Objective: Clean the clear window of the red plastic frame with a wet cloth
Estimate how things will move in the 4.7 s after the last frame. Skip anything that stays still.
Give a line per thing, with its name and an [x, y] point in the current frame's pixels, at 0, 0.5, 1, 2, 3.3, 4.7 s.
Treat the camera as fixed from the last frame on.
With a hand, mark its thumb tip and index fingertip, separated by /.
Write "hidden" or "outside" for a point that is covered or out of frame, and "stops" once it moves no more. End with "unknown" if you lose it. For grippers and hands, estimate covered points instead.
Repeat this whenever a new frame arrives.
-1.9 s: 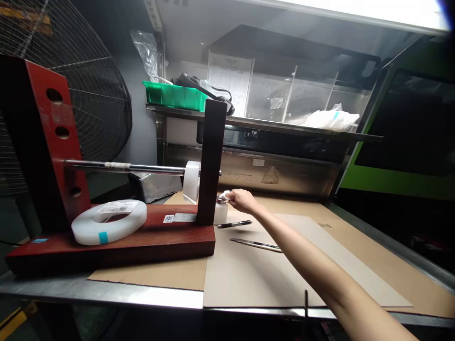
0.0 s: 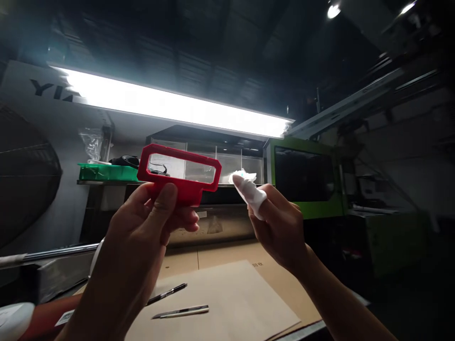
red plastic frame with clear window: [178, 173] [195, 150] [200, 150] [198, 155] [200, 166] [198, 158]
white cloth: [250, 193] [266, 172] [284, 156] [238, 170] [189, 187] [248, 224]
left hand: [179, 184]/[182, 191] [199, 164]/[199, 172] [201, 160]/[202, 170] [202, 165]/[201, 175] [216, 188]/[203, 180] [204, 169]/[206, 177]
right hand: [251, 204]/[234, 181] [271, 185]/[241, 153] [280, 175]/[256, 139] [249, 181]/[233, 165] [203, 192]/[191, 189] [239, 181]/[248, 205]

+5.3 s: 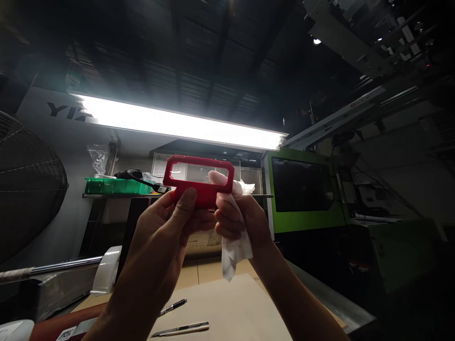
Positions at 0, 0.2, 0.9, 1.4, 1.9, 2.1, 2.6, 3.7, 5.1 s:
white cloth: [235, 232] [233, 232] [228, 237] [230, 233] [253, 196] [250, 199] [215, 197] [210, 205] [158, 335]
left hand: [202, 191]/[205, 193] [203, 190]/[204, 192] [203, 191]/[203, 193] [202, 193]/[199, 196] [201, 194]/[196, 197] [203, 194]/[197, 198] [201, 194]/[197, 198] [201, 200]/[194, 203] unknown
right hand: [229, 202]/[213, 178] [232, 201]/[226, 193] [230, 200]/[232, 210] [236, 200]/[237, 206] [247, 203]/[237, 182] [244, 209]/[229, 190] [217, 206]/[207, 201] [212, 214]/[206, 211] outside/[132, 333]

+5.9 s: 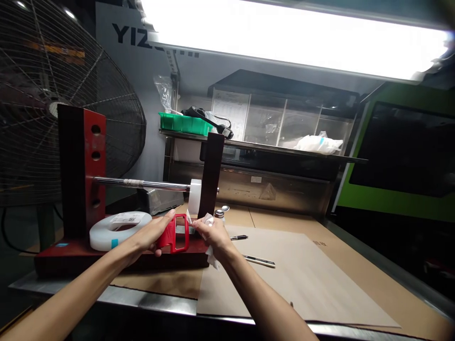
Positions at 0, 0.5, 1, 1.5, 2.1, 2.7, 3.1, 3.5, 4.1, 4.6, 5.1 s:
red plastic frame with clear window: [175, 234] [189, 232] [189, 231] [190, 230] [188, 231] [188, 233] [187, 234] [186, 234] [184, 236] [181, 254] [191, 260]
white cloth: [209, 235] [218, 261] [220, 261] [212, 247] [224, 244] [259, 246] [238, 225] [215, 218] [212, 219] [259, 255] [232, 234]
slim metal knife: [256, 260] [256, 260] [256, 260] [256, 260] [256, 260] [251, 247] [233, 218] [212, 215] [207, 216] [249, 257] [256, 256]
left hand: [182, 213]/[183, 224] [201, 222]/[190, 227] [201, 223]/[191, 228] [201, 222]/[192, 226] [199, 222]/[190, 228] [200, 224]/[189, 229] [199, 225]/[189, 228] [198, 224]/[189, 228] [195, 227]/[184, 236] [194, 234]/[186, 247] [193, 232]/[191, 251]
right hand: [193, 223]/[195, 228] [196, 247]/[202, 253] [197, 249]/[204, 256] [197, 248]/[201, 249] [222, 243]/[215, 234] [252, 249]/[253, 254] [237, 225]/[236, 225] [220, 216]/[220, 218] [217, 215]/[218, 220] [249, 258]/[257, 258] [222, 235]/[217, 237]

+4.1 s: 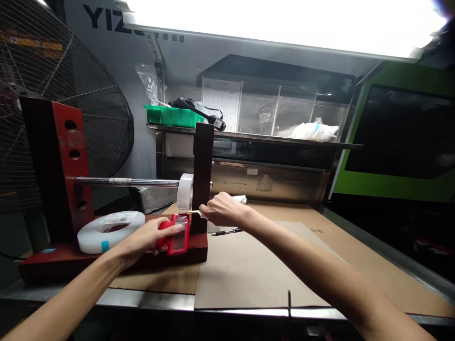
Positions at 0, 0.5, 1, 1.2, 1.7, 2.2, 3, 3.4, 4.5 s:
red plastic frame with clear window: [176, 234] [173, 252] [183, 257] [182, 259] [173, 241] [167, 230] [170, 227] [170, 227] [180, 227]
white cloth: [205, 214] [256, 246] [225, 229] [220, 239] [199, 248] [208, 226] [206, 225] [203, 225] [211, 259]
slim metal knife: [199, 211] [246, 249] [252, 249] [256, 248] stops
left hand: [187, 223]/[177, 233] [186, 231]/[179, 244] [184, 229]/[184, 248] [184, 241]/[173, 259] [164, 224]/[163, 225] [157, 220]/[160, 220] [160, 217]/[164, 216] [160, 217]/[164, 216] [185, 217]/[175, 216]
right hand: [210, 210]/[212, 214] [246, 251]/[254, 249] [215, 230]/[210, 232] [200, 240]/[202, 245] [188, 255]/[184, 257] [191, 208]/[191, 219] [188, 207]/[192, 217] [187, 213]/[190, 213] [189, 250]/[193, 253]

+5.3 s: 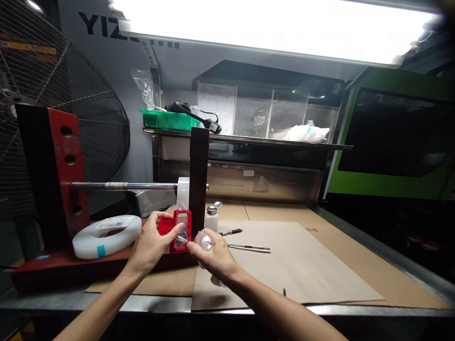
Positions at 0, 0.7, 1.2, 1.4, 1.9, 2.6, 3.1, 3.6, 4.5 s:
red plastic frame with clear window: [178, 230] [178, 230] [177, 230] [176, 231] [174, 231] [172, 232] [169, 233] [168, 235] [159, 244]
white cloth: [207, 248] [192, 244] [231, 241] [230, 242] [205, 234] [255, 244] [222, 212] [213, 215] [239, 234]
slim metal knife: [247, 247] [247, 247] [247, 247] [247, 247] [247, 247] [246, 243] [214, 208] [203, 211] [229, 230]
left hand: [184, 222]/[171, 218] [176, 217]/[170, 220] [166, 216]/[167, 220] [166, 217]/[166, 220] [165, 217]/[167, 220] [181, 217]/[168, 224] [182, 216]/[167, 224] [180, 216]/[166, 225] [174, 225]/[156, 235]
right hand: [189, 245]/[196, 247] [186, 255]/[175, 254] [191, 246]/[179, 215] [191, 250]/[180, 216] [204, 239]/[199, 223] [253, 249]/[251, 243] [222, 213]/[216, 211] [217, 212]/[207, 213] [242, 232]/[236, 235]

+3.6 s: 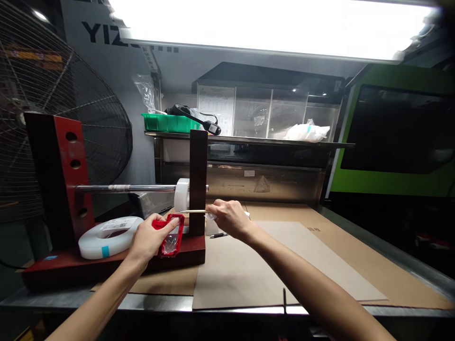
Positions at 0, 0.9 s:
red plastic frame with clear window: [169, 235] [161, 244]
white cloth: [213, 215] [239, 234]
slim metal knife: [201, 211] [228, 230]
left hand: [181, 217]/[167, 226] [175, 226]/[157, 235]
right hand: [216, 213]/[208, 213] [242, 231]/[236, 234]

